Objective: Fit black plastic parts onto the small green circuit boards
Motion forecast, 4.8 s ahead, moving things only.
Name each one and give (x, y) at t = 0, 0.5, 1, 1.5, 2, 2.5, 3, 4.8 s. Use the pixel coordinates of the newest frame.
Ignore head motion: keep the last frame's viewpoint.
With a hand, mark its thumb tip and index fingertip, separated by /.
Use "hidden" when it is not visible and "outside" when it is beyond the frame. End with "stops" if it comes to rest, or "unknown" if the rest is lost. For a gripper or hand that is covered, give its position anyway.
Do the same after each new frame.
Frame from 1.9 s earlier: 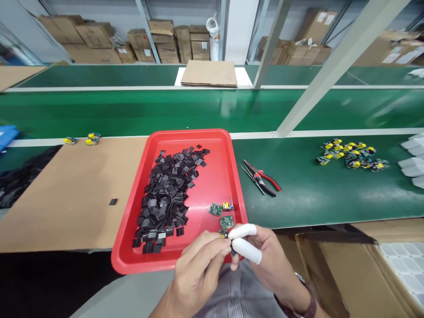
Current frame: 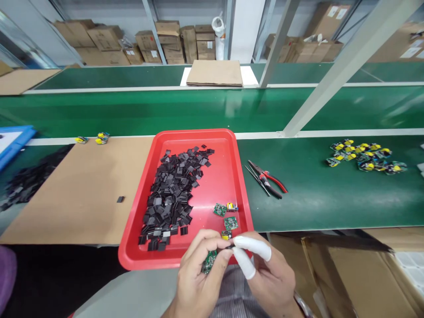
green circuit board with yellow transformer: (209, 261) (207, 235) (220, 237) (222, 235) (222, 235) (222, 238) (221, 246) (292, 175)
small black plastic part: (231, 246) (231, 236) (229, 234) (227, 233) (225, 232) (225, 235) (227, 240) hidden
left hand: (226, 251)/(230, 249) (212, 245)/(212, 217) (223, 246)/(224, 228) (218, 246)/(224, 230) (222, 245)/(224, 227) (222, 247)/(227, 231) (224, 252)/(227, 236) unknown
right hand: (238, 253)/(235, 244) (237, 242)/(234, 234) (227, 237)/(223, 237) (228, 240)/(226, 245) (227, 237)/(224, 232) (229, 239)/(221, 240) (228, 245)/(231, 239) (293, 171)/(286, 171)

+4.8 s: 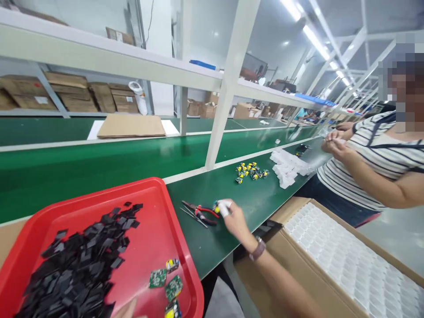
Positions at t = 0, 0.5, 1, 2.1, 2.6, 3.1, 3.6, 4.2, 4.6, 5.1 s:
green circuit board with yellow transformer: (217, 208) (236, 185) (231, 189) stops
green circuit board with yellow transformer: (158, 278) (158, 278) (158, 293) outside outside outside outside outside outside outside
small black plastic part: hidden hidden hidden hidden outside (175, 294) (170, 309) outside stops
right hand: (219, 204)/(216, 205) (227, 183)/(226, 178) (151, 304)/(150, 288) (123, 276)/(113, 284) (158, 314)/outside (183, 293)/(177, 294) (177, 314)/(172, 311) outside outside outside

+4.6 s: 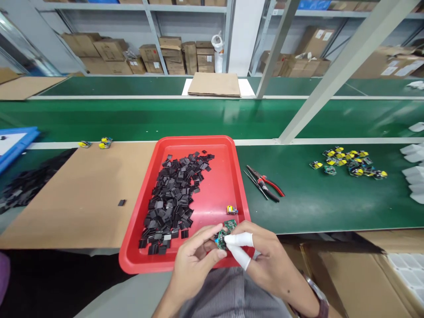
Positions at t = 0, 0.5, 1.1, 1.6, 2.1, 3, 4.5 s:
green circuit board with yellow transformer: (221, 239) (221, 238) (221, 237) (221, 238) (224, 239) (218, 238) (325, 163)
left hand: (224, 252)/(221, 228) (226, 253)/(222, 228) (226, 250)/(223, 226) (228, 251)/(224, 227) (225, 249)/(224, 227) (216, 240)/(217, 226) (210, 246)/(214, 236)
right hand: (233, 247)/(220, 245) (230, 245)/(221, 242) (233, 246)/(221, 239) (231, 245)/(220, 240) (230, 242)/(225, 243) (222, 246)/(219, 233) (279, 165)/(277, 157)

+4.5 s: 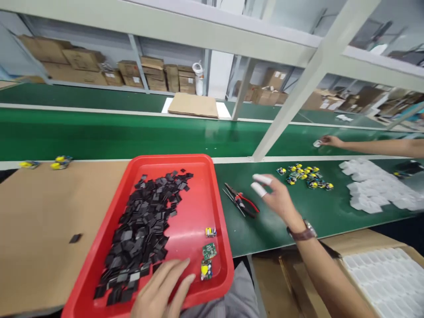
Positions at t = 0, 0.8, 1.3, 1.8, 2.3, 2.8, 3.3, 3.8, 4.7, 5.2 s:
green circuit board with yellow transformer: (206, 270) (206, 270) (206, 270) (198, 266) (191, 262) (189, 265) (191, 265) (194, 268) (196, 270) (198, 270)
green circuit board with yellow transformer: (211, 231) (192, 251) (195, 247) (198, 243) stops
small black plastic part: hidden hidden (180, 251) (196, 254) (218, 244) (211, 263) (205, 260) stops
left hand: (188, 283)/(194, 268) (181, 275)/(196, 265) (179, 258)/(184, 261) (192, 263)/(190, 248) (188, 275)/(190, 252) (192, 277)/(189, 253) (192, 278)/(190, 253) (198, 279)/(196, 253) (203, 278)/(202, 258) (203, 280)/(202, 261)
right hand: (255, 185)/(253, 177) (179, 204)/(174, 205) (194, 263)/(173, 258) (201, 264)/(194, 247) (220, 251)/(215, 240) (215, 263)/(212, 262) (210, 264)/(209, 261) (202, 270)/(207, 264) (209, 266)/(207, 268) (208, 266)/(208, 269)

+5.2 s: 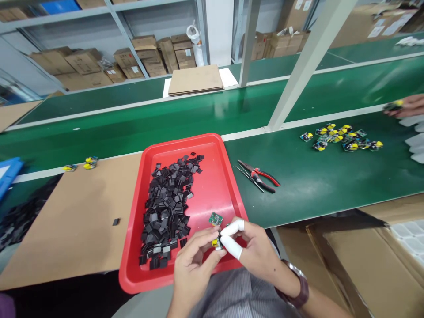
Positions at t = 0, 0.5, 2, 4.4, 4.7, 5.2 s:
green circuit board with yellow transformer: (217, 242) (214, 240) (333, 154) hidden (326, 148) (326, 148)
green circuit board with yellow transformer: (215, 218) (215, 218) (215, 218) (204, 235) (209, 236) (214, 236)
small black plastic part: hidden hidden hidden (231, 237) (224, 233) (223, 234)
left hand: (221, 252)/(218, 237) (216, 247)/(214, 230) (227, 252)/(231, 240) (195, 242)/(200, 221) (211, 244)/(208, 224) (216, 246)/(211, 229)
right hand: (225, 240)/(225, 243) (222, 248)/(217, 232) (315, 142)/(312, 142) (238, 242)/(237, 235) (231, 236)/(227, 233) (228, 234)/(224, 234)

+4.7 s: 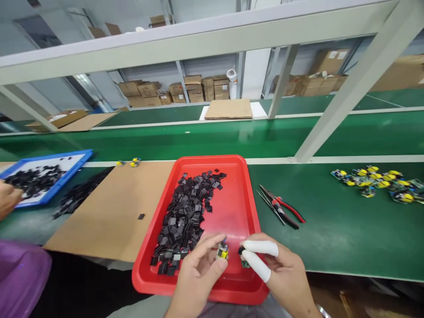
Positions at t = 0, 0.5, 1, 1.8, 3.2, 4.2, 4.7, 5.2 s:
green circuit board with yellow transformer: (223, 251) (228, 251) (232, 252) (233, 254) (232, 250) (221, 260) (227, 262) (349, 182)
small black plastic part: (241, 250) (239, 251) (238, 247) (235, 249) (234, 249) (224, 256) (230, 257) hidden
left hand: (225, 259)/(224, 237) (229, 263)/(228, 243) (227, 262)/(227, 249) (232, 268)/(236, 250) (232, 262)/(230, 243) (223, 263)/(226, 248) (227, 264)/(228, 251) unknown
right hand: (247, 256)/(244, 251) (244, 254)/(240, 251) (243, 252)/(240, 247) (240, 259)/(238, 260) (239, 253)/(233, 253) (234, 274)/(218, 257) (228, 273)/(223, 260) (338, 176)/(341, 178)

